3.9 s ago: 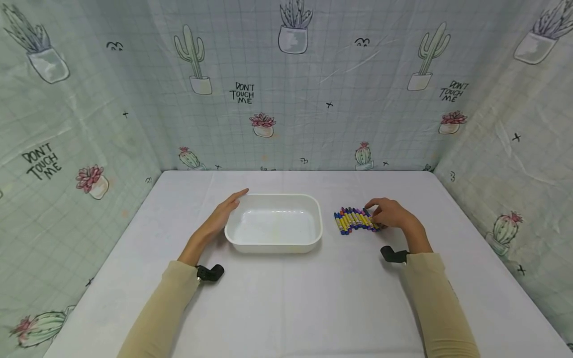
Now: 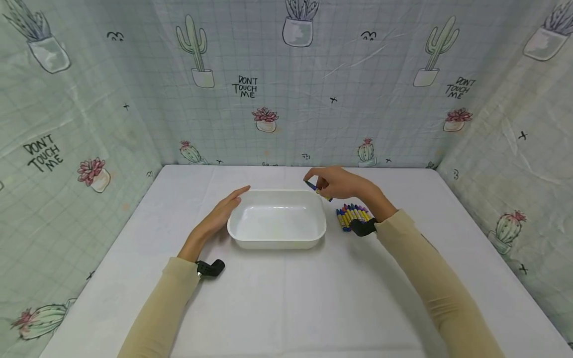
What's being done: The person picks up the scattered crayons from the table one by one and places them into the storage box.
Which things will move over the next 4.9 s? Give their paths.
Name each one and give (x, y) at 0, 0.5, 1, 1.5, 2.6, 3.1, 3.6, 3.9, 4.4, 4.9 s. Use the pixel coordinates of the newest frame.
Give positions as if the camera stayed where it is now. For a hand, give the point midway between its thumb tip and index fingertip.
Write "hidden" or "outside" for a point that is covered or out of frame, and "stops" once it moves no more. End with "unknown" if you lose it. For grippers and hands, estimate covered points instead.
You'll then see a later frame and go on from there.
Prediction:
dark green crayon with yellow wrapper: (319, 192) (303, 197) (287, 208) (275, 220) (266, 226) (266, 232) stops
right hand: (311, 188) (293, 196) (278, 208) (266, 219) (258, 226) (259, 231) (258, 232) (259, 233) (259, 229) (263, 219)

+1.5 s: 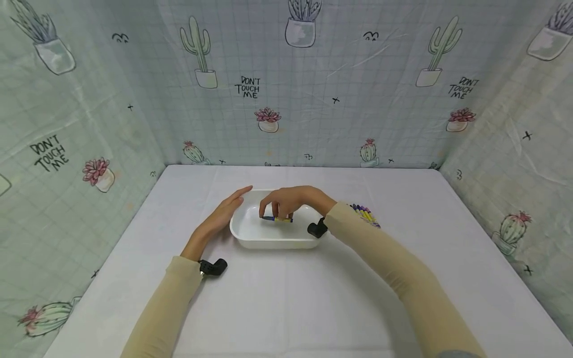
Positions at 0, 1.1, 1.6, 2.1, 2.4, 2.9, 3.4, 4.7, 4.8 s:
dark green crayon with yellow wrapper: (278, 220) (269, 226) (268, 231) stops
right hand: (269, 219) (260, 226) (261, 230) (260, 232) (261, 232) (261, 228) (265, 219) (313, 201) (316, 200)

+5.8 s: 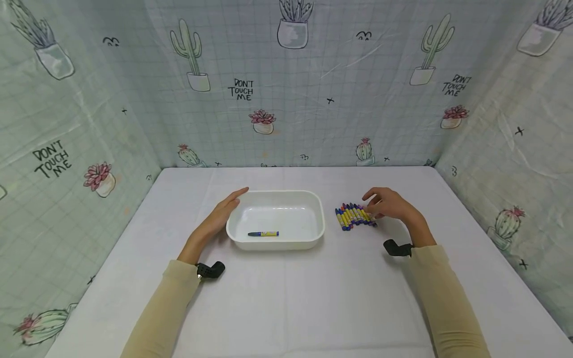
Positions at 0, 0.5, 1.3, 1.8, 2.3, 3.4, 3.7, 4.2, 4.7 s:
pink crayon with yellow wrapper: (368, 216) (369, 215) (370, 216) (371, 215) (372, 214) (369, 209) (366, 207) (356, 200) (346, 195)
right hand: (362, 206) (366, 211) (367, 214) (366, 213) (367, 212) (364, 206) (361, 205) (352, 198) (340, 194)

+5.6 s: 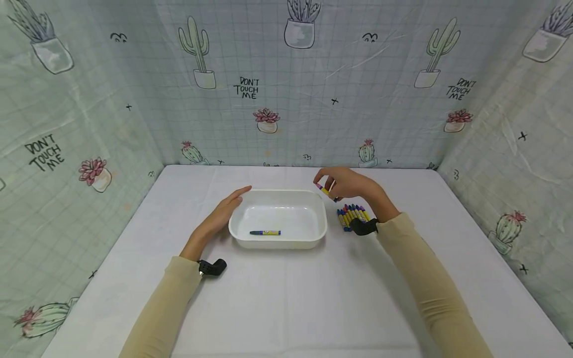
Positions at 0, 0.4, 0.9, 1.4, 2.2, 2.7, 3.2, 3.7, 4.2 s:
pink crayon with yellow wrapper: (326, 192) (313, 195) (292, 200) (280, 207) (269, 222) (267, 226) stops
right hand: (320, 191) (307, 194) (285, 199) (272, 208) (263, 221) (260, 226) stops

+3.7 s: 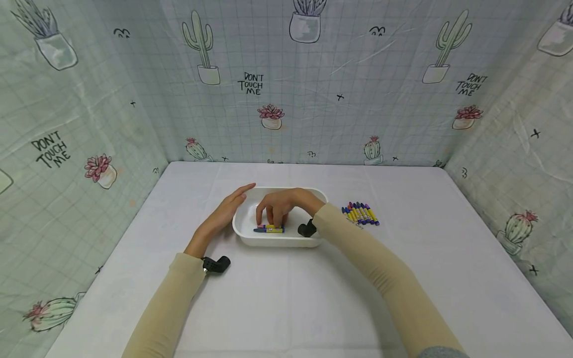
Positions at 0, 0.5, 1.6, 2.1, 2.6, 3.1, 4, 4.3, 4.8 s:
right hand: (266, 226) (266, 226) (296, 198) (326, 192) (356, 194) (371, 201) (370, 210) stops

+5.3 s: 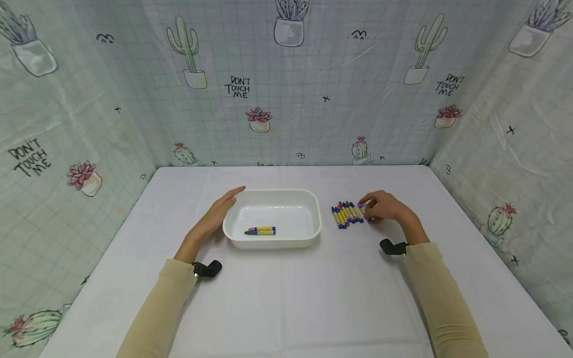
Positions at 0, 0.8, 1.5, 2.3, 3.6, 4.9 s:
purple crayon with yellow wrapper: (364, 213) (365, 213) (365, 212) (364, 208) (344, 195) (301, 193)
right hand: (360, 209) (359, 210) (359, 208) (358, 205) (338, 192) (293, 192)

